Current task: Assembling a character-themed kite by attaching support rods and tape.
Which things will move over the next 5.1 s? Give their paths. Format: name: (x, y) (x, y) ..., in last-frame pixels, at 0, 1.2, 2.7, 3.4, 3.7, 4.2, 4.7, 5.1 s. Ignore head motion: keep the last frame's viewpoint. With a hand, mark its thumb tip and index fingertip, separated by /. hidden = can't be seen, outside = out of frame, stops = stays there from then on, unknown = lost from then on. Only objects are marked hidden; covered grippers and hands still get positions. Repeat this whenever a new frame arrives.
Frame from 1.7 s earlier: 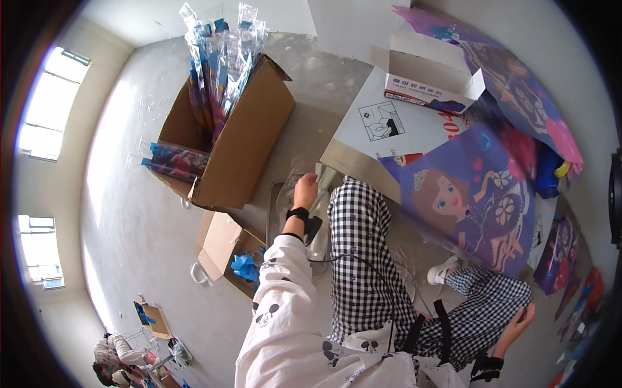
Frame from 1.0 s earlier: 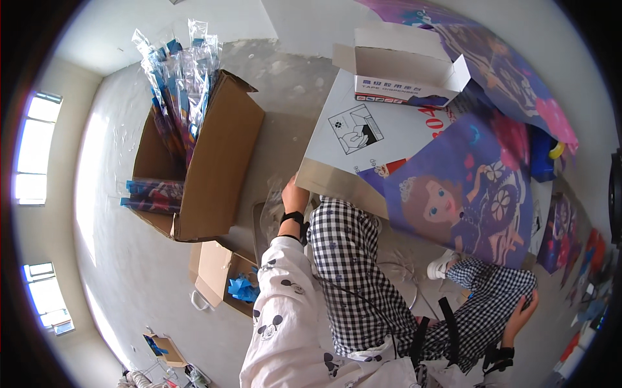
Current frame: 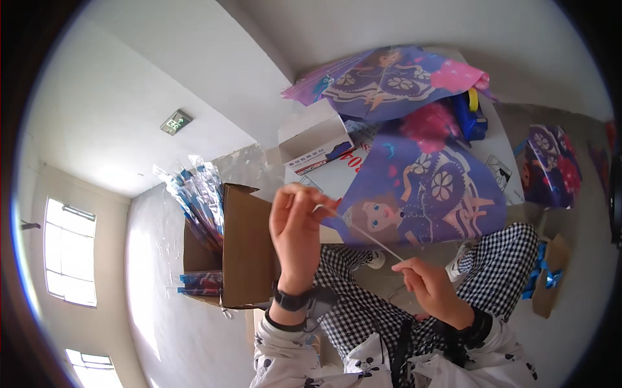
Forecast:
thin white rod: (364, 234) (436, 188) (415, 242) (420, 255) (416, 248) (414, 252) (390, 226) (393, 216)
left hand: (295, 192)/(304, 183) (310, 164)/(310, 161) (369, 226)/(371, 226) (367, 238)/(369, 236) (360, 237)/(360, 235) (365, 244)/(363, 241) (379, 237)/(375, 235) (356, 232)/(350, 219)
right hand: (401, 279)/(399, 259) (440, 238)/(425, 242) (481, 256)/(478, 252) (485, 269)/(481, 265) (486, 263)/(481, 258) (482, 261)/(476, 255) (408, 224)/(410, 222) (412, 214)/(414, 214)

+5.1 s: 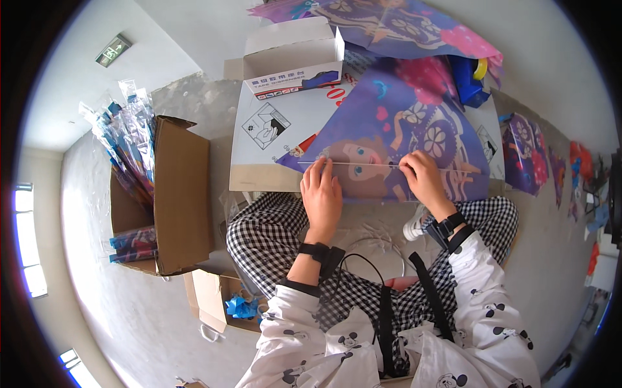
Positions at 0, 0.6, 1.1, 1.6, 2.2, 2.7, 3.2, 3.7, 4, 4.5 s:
right hand: (403, 167)/(407, 166) (397, 167)/(399, 161) (384, 165)/(385, 163) (396, 168)/(394, 162) (399, 168)/(399, 162) (408, 167)/(408, 163) stops

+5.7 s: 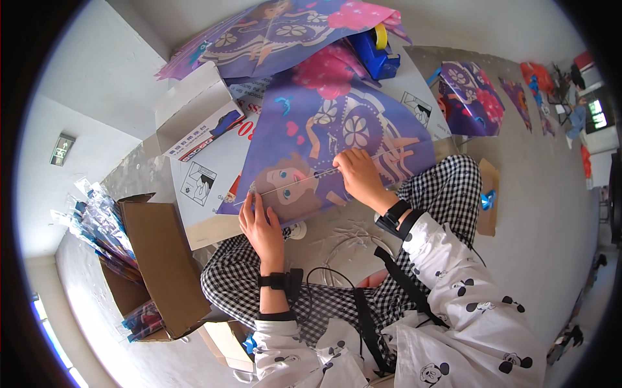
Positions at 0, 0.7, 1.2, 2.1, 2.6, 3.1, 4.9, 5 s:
left hand: (269, 209)/(258, 195) (311, 185)/(306, 161) (332, 192)/(327, 158) (271, 206)/(250, 168) (390, 88)/(387, 85) (380, 68)/(386, 69) (388, 66)/(386, 69) (390, 63)/(388, 65)
right hand: (344, 168)/(339, 165) (399, 139)/(396, 125) (378, 179)/(375, 148) (396, 141)/(405, 111) (376, 52)/(377, 60) (383, 43)/(380, 49) (452, 222)/(453, 224) (456, 221)/(457, 222)

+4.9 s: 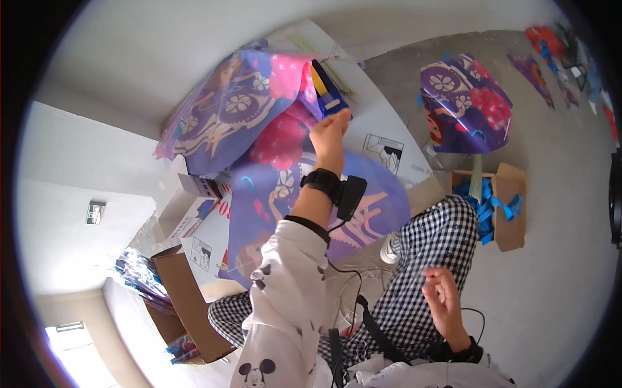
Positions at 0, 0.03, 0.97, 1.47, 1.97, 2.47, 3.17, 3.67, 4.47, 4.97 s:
long clear tape strip: (389, 199) (391, 197) (290, 254) (302, 238) stops
left hand: (346, 111)/(346, 114) (343, 110)/(344, 112) (219, 282)/(221, 280) (234, 262)/(237, 264) (243, 260)/(244, 265) (248, 259)/(247, 263) (248, 257)/(247, 263) stops
right hand: (426, 286)/(428, 287) (430, 286)/(432, 286) (386, 217)/(389, 215) (383, 196)/(386, 189) (383, 194)/(390, 185) (386, 193)/(392, 183) (386, 193)/(391, 182) (384, 194)/(391, 184) (366, 194)/(371, 187) (386, 193)/(384, 188)

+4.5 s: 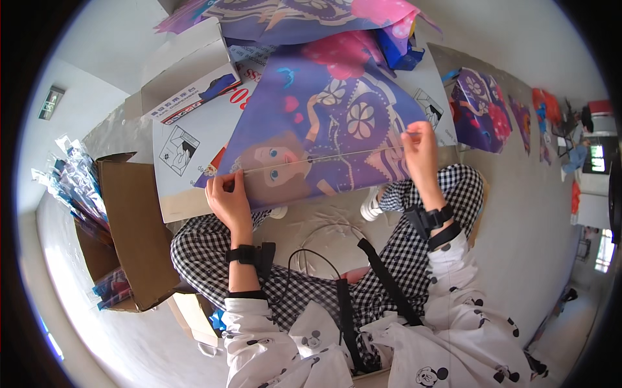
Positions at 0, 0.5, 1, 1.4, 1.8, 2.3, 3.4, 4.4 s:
purple princess kite sheet: (330, 124) (330, 124) (330, 124) (330, 124) (330, 124) (330, 123) (325, 125) (317, 130)
short clear tape piece: hidden hidden hidden hidden hidden hidden (415, 61) (379, 61)
left hand: (241, 172)/(236, 180) (240, 172)/(235, 180) (247, 170)/(241, 178) (232, 173)/(221, 173) (244, 180)/(242, 170) (217, 177)/(214, 167) (214, 176)/(212, 167) (192, 162)/(190, 153)
right hand: (401, 135)/(408, 130) (417, 141)/(409, 138) (259, 154)/(251, 153) (316, 147)/(309, 141) (375, 95)/(376, 87) (411, 40)/(411, 46) (424, 61)/(420, 62) (386, 71)/(382, 69)

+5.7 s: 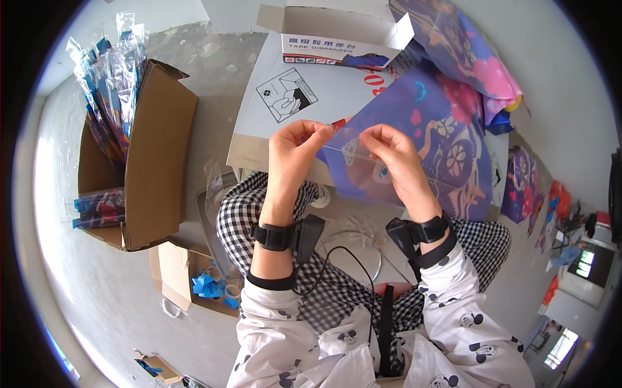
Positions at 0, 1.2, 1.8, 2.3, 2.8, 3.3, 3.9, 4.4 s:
purple princess kite sheet: (423, 150) (423, 150) (423, 150) (423, 150) (422, 148) (470, 201) (577, 175) (480, 148)
thin white rod: (413, 175) (413, 175) (413, 175) (413, 175) (410, 172) (471, 201) (571, 202) hidden
short clear tape piece: (345, 134) (333, 146) (333, 148) (331, 149) (333, 147) (451, 187) hidden hidden
left hand: (326, 130)/(326, 134) (323, 145)/(315, 147) (322, 145)/(314, 149) (322, 146)/(313, 149) (319, 145)/(311, 145) (436, 195)/(444, 181) unknown
right hand: (363, 133)/(360, 138) (343, 147)/(352, 150) (342, 148)/(352, 151) (344, 148)/(356, 149) (359, 145)/(367, 129) (476, 192)/(434, 142) unknown

